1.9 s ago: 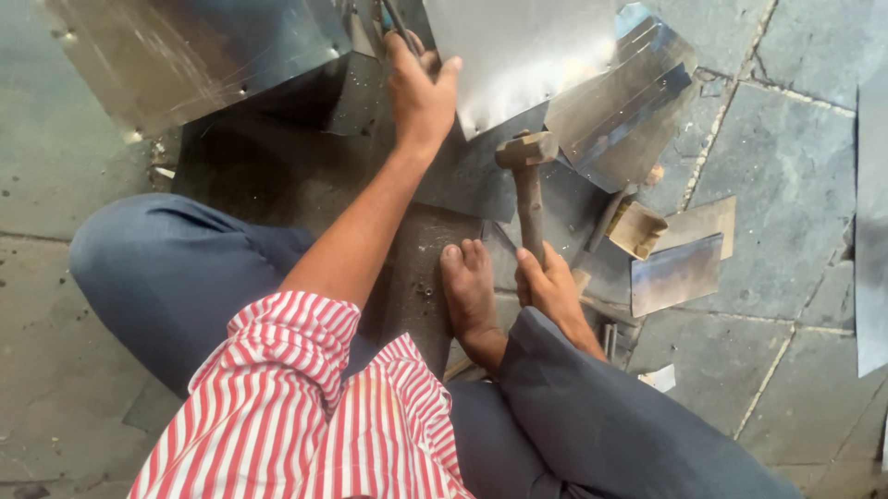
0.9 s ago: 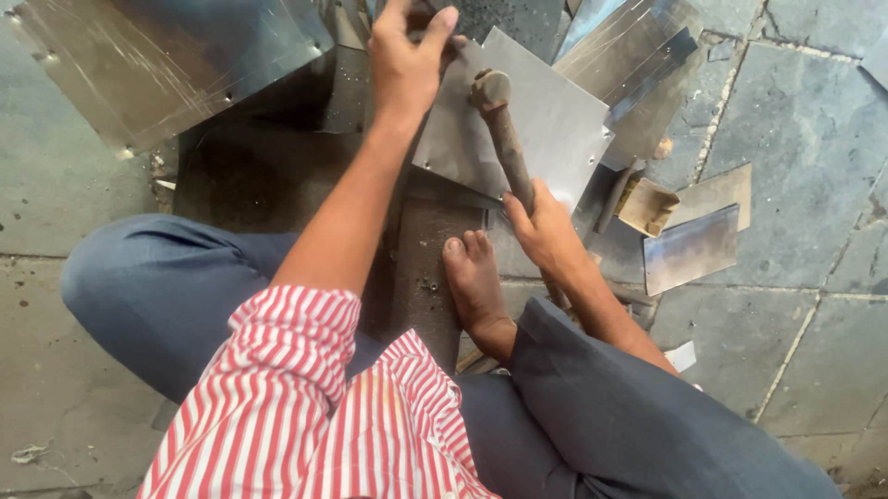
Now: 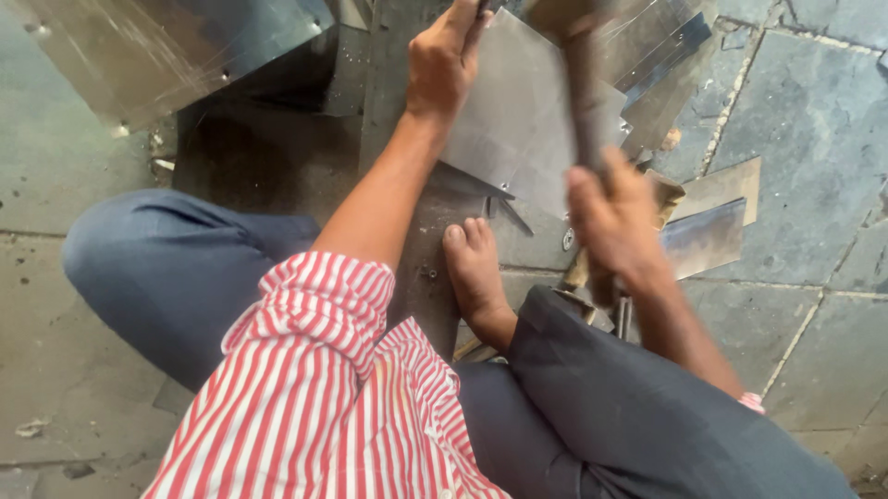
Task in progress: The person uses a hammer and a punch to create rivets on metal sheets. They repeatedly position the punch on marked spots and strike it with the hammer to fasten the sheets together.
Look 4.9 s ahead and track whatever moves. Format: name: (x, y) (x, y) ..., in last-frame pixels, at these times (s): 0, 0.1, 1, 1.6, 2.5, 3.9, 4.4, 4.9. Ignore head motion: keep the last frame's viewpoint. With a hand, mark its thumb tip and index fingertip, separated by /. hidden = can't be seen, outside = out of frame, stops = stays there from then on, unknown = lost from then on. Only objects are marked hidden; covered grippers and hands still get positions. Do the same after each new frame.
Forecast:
wooden-handled hammer: (586, 125) (662, 114) (628, 152) (511, 183) (823, 211) (542, 207) (503, 152) (503, 152)
long dark steel punch: (486, 10) (480, 14) (495, 16) (462, 9) (493, 35) hidden hidden hidden
square silver sheet with notched corners: (530, 111) (530, 111) (530, 111) (530, 111) (530, 111) (494, 34) outside outside
left hand: (484, 14)/outside (484, 17)/outside (478, 36)/(473, 19) (473, 27)/(464, 19) (482, 62)/(482, 40) (390, 38)/(372, 36) unknown
right hand: (571, 179)/(573, 186) (607, 172)/(607, 178) (589, 211)/(593, 212) (516, 230)/(528, 229) (697, 261)/(687, 261) (540, 249)/(559, 229) (577, 156)/(585, 154) (554, 138)/(589, 122)

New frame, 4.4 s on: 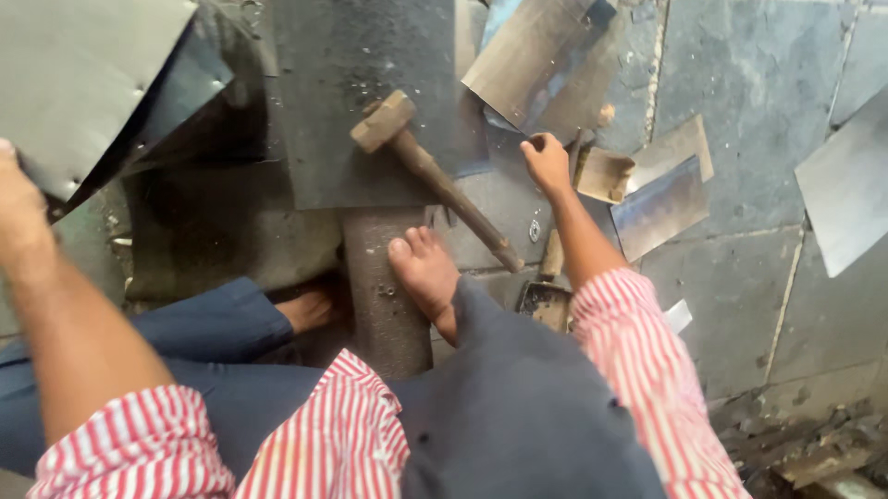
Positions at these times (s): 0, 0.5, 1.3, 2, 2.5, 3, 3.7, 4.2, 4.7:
wooden-handled hammer: (427, 173) (427, 173) (427, 173) (427, 173) (441, 191) (455, 208) (458, 205) (482, 188) (509, 169)
long dark steel punch: hidden hidden (75, 166) hidden hidden hidden hidden hidden (256, 66)
square silver sheet with notched corners: (212, 63) (93, 61) (108, 138) stops
large scribed brownish metal sheet: (541, 55) (541, 55) (534, 51) (568, 6) (327, 60) (214, 105) (247, 175) (356, 189) (283, 176)
right hand: (524, 140)/(534, 135) (506, 125)/(537, 100) (526, 105)/(521, 116) (585, 95)/(587, 89) (379, 195)/(377, 180) (463, 261)/(477, 257) (452, 211)/(461, 213) (392, 164)/(402, 166) (517, 216)/(525, 218)

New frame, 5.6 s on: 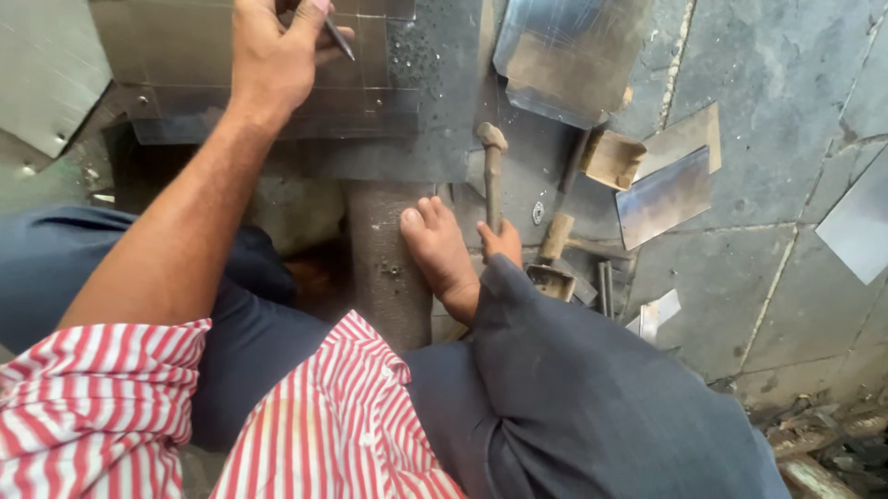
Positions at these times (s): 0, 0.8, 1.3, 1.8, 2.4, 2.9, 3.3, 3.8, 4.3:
wooden-handled hammer: (493, 184) (514, 175) (514, 175) (514, 175) (512, 195) (540, 132) (524, 83) (523, 105) (538, 84)
long dark steel punch: (330, 30) (394, 185) (425, 197) (406, 218) (382, 244) stops
short pointed steel punch: (485, 202) (485, 202) (487, 209) (464, 128) outside outside outside outside outside
large scribed brownish metal sheet: (264, 62) (290, 60) (290, 60) (290, 60) (281, 54) (284, 59) (263, 67) stops
left hand: outside/(328, 4) (401, 201)/(402, 178) (408, 214)/(405, 196) (468, 114)/(468, 113) outside outside outside unknown
right hand: (483, 226)/(492, 234) (495, 225)/(489, 214) (492, 206)/(489, 208) (483, 180)/(480, 184) (507, 228)/(522, 214) (530, 179)/(533, 181) (505, 113)/(508, 118) (507, 147)/(512, 153) (530, 134)/(543, 127)

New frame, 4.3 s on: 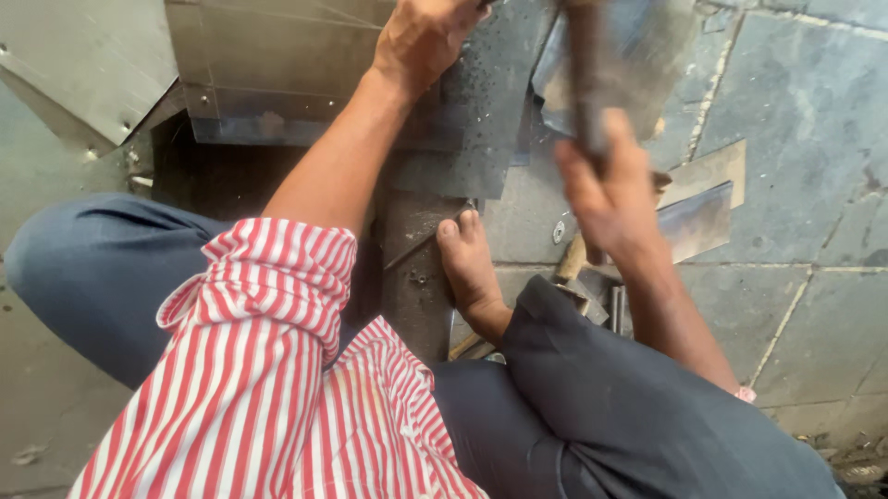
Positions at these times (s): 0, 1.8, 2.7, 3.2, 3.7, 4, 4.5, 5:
wooden-handled hammer: (588, 104) (526, 176) (547, 140) (544, 147) (566, 126) (848, 204) (557, 165) (516, 176)
short pointed steel punch: (484, 6) hidden (445, 35) (441, 43) (467, 63) (469, 69) (387, 33) (258, 122)
large scribed brownish metal sheet: (312, 62) (333, 34) (313, 40) (293, 55) (293, 55) (293, 55) (293, 55) (326, 16)
left hand: (482, 14)/(479, 2) outside (447, 42)/(441, 34) (453, 48)/(443, 39) (460, 73)/(462, 60) (458, 80)/(456, 70) (407, 57)/(408, 49) (305, 78)/(285, 104)
right hand: (576, 150)/(588, 144) (513, 219)/(515, 222) (531, 191)/(532, 198) (533, 199)/(535, 202) (546, 185)/(554, 184) (432, 204)/(433, 198) (541, 226)/(546, 226) (505, 222)/(510, 226)

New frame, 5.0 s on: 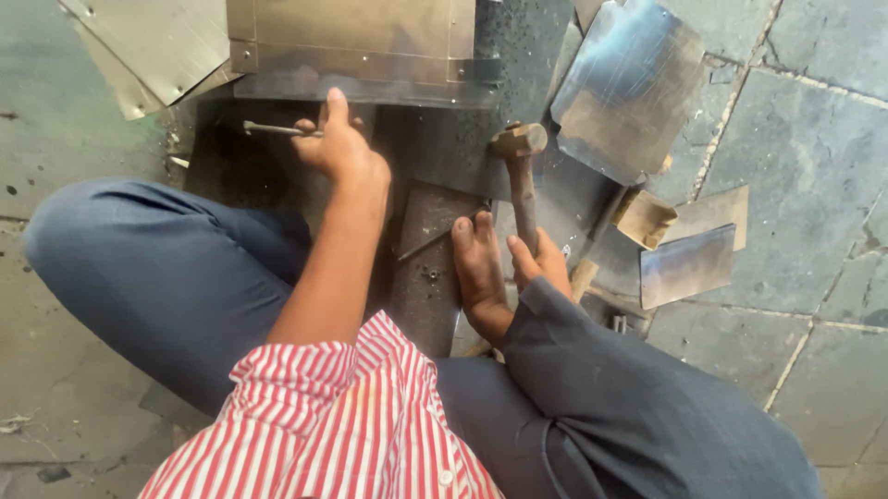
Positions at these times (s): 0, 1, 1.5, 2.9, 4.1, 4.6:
wooden-handled hammer: (523, 197) (560, 210) (565, 193) (525, 119) (802, 223) (556, 178)
short pointed steel punch: (284, 130) (295, 178) (290, 169) (419, 4) (488, 18) (432, 8)
large scribed brownish metal sheet: (358, 39) (372, 101) (386, 95) (349, 66) (329, 75) (329, 75)
left hand: (332, 93)/(312, 115) (328, 140)/(318, 154) (352, 162)/(331, 191) outside (486, 33)/(482, 20) (459, 22)/(449, 14)
right hand: (510, 239)/(515, 245) (536, 235)/(540, 247) (545, 231)/(547, 245) (509, 139)/(528, 142) (571, 155)/(574, 157) (542, 226)/(548, 226)

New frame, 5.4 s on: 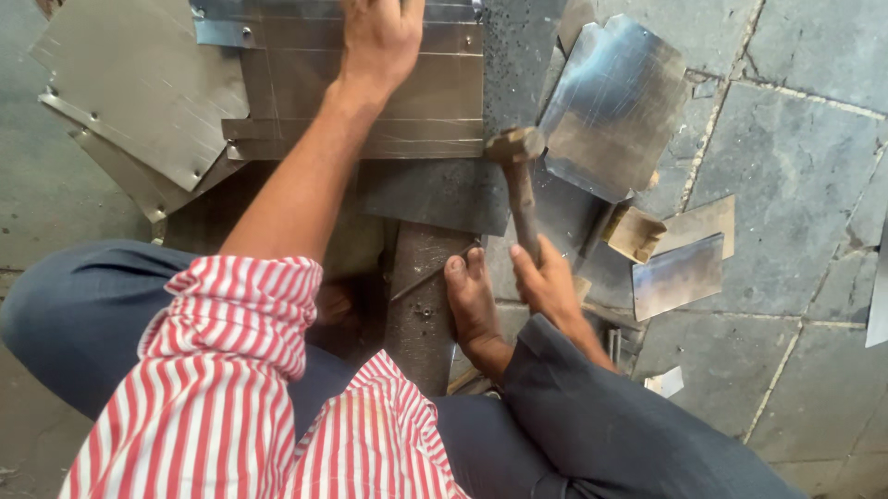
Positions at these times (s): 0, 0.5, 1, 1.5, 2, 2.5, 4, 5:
wooden-handled hammer: (523, 205) (543, 94) (561, 166) (528, 196) (489, 241) (496, 217) (493, 232) (496, 220)
short pointed steel punch: hidden hidden hidden (411, 186) (407, 204) stops
large scribed brownish metal sheet: (354, 76) (344, 73) (352, 93) (388, 150) (388, 150) (388, 150) hidden hidden
right hand: (513, 248)/(517, 251) (533, 97)/(533, 111) (541, 205)/(543, 220) (509, 242)/(509, 247) (496, 295)/(503, 291) (505, 277)/(509, 267) (498, 262)/(507, 246) (500, 255)/(510, 245)

